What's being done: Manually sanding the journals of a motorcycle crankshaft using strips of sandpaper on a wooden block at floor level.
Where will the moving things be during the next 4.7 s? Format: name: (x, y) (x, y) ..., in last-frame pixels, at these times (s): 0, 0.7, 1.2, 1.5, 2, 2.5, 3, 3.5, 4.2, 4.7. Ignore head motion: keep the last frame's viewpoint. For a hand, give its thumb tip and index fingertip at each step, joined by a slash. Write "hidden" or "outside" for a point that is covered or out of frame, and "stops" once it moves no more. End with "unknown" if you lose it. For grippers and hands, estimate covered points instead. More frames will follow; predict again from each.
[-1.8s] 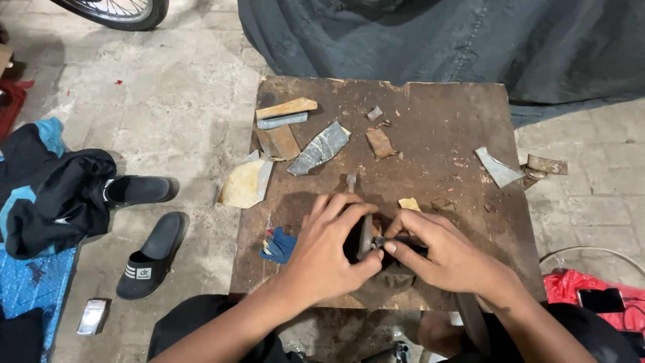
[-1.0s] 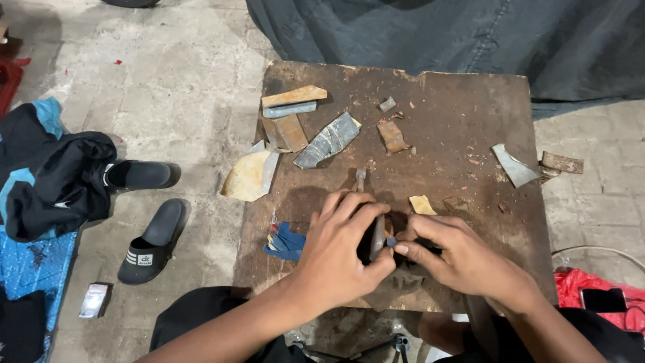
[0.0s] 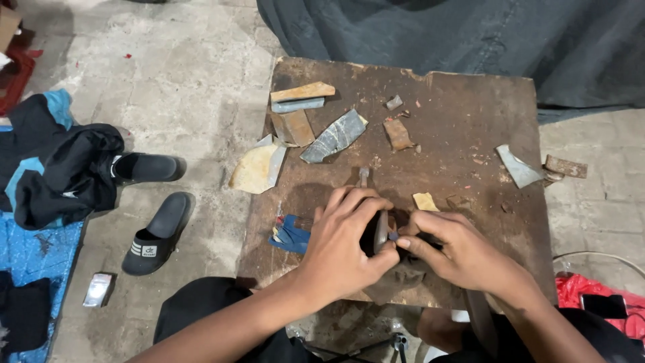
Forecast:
small dark sandpaper strip: (393, 237) (393, 238) (395, 242) (393, 234) (392, 235) (393, 241) (390, 234) (391, 237) (391, 238) (389, 223)
left hand: (391, 246)/(387, 208) (392, 247)/(386, 210) (389, 250)/(389, 210) (387, 242)/(388, 211) (387, 245)/(389, 212) (382, 267)/(385, 206) (381, 262)/(385, 204) (389, 258)/(385, 202) stops
right hand: (403, 246)/(416, 244) (403, 247)/(413, 245) (404, 249)/(417, 252) (403, 240)/(416, 246) (402, 240)/(414, 246) (402, 246)/(415, 249) (397, 238)/(407, 243) (399, 240)/(412, 246) (401, 244)/(412, 249) (394, 227)/(406, 234)

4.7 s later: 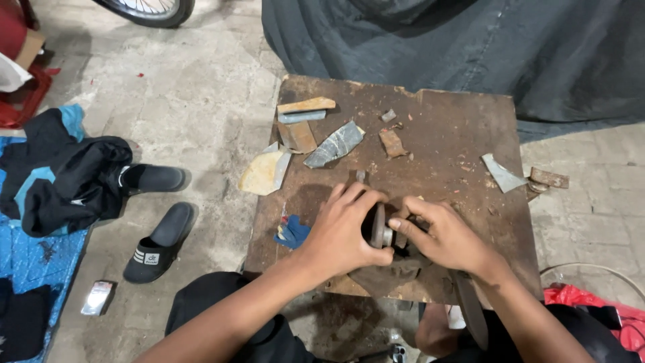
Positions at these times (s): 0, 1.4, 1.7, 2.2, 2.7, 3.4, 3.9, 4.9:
small dark sandpaper strip: (389, 220) (392, 231) (390, 229) (390, 232) (390, 228) (392, 227) (395, 231) (397, 236)
right hand: (394, 224)/(404, 231) (402, 237)/(409, 235) (396, 231)/(409, 238) (400, 235)/(411, 242) (397, 233)/(407, 239) (401, 230)/(413, 235) (400, 237)/(411, 240) (405, 241)/(416, 244)

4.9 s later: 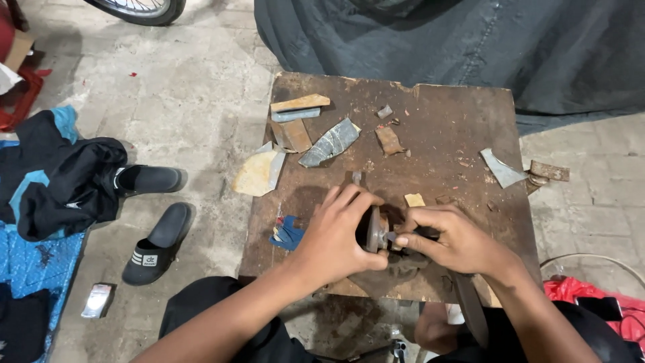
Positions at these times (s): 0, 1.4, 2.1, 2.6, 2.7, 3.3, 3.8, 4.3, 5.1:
small dark sandpaper strip: (391, 237) (387, 214) (387, 242) (383, 233) stops
right hand: (399, 242)/(411, 245) (391, 224)/(400, 225) (393, 245)/(406, 248) (389, 239)/(407, 245) (389, 236)/(406, 242) stops

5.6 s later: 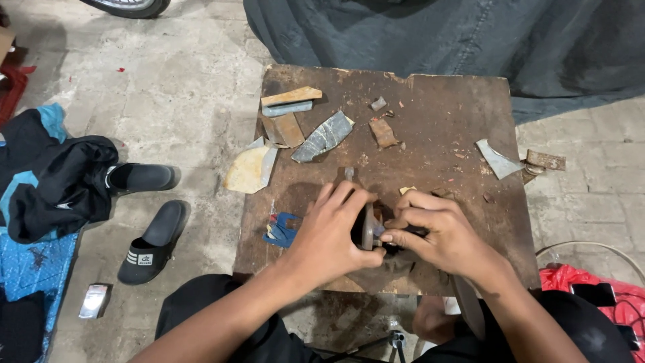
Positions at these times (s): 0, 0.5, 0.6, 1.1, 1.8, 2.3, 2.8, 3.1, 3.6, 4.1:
small dark sandpaper strip: (378, 231) (378, 233) (379, 227) (380, 228) (387, 221) (379, 225) (384, 230) (382, 230) (385, 228) (380, 223)
right hand: (386, 235)/(397, 237) (385, 238)/(396, 237) (387, 230)/(399, 232) (388, 231)/(398, 233) (396, 225)/(405, 229) (384, 228)/(396, 231) (394, 232)/(396, 231) (391, 234)/(396, 233) (392, 236)/(408, 233) (387, 223)/(403, 232)

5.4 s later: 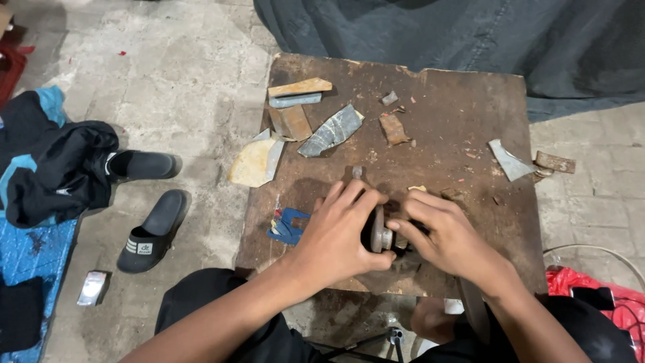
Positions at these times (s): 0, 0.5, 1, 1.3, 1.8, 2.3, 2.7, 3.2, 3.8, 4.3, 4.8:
small dark sandpaper strip: (387, 220) (390, 228) (398, 228) (392, 226) (390, 228) (389, 226) (389, 225) (390, 225) (394, 226) (398, 232) (390, 216)
right hand: (394, 222)/(414, 232) (399, 228)/(413, 242) (405, 228)/(422, 239) (399, 227)/(418, 239) (401, 228)/(420, 240) (397, 226)/(412, 234) (396, 228)/(411, 235) (397, 226)/(413, 236) (403, 228)/(420, 238) (410, 234)/(422, 241) (399, 218)/(413, 228)

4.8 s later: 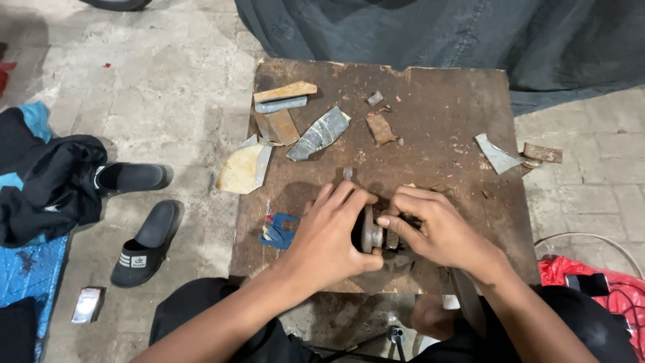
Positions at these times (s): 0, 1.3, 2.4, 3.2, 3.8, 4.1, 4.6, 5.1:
small dark sandpaper strip: (377, 216) (381, 227) (381, 226) (379, 229) (379, 231) (375, 214) (377, 228) (378, 243)
right hand: (386, 218)/(400, 227) (391, 231)/(405, 237) (389, 227)/(405, 235) (389, 231)/(404, 239) (387, 233)/(401, 241) (383, 219)/(396, 225) (389, 230)/(401, 238) (385, 246)/(400, 253)

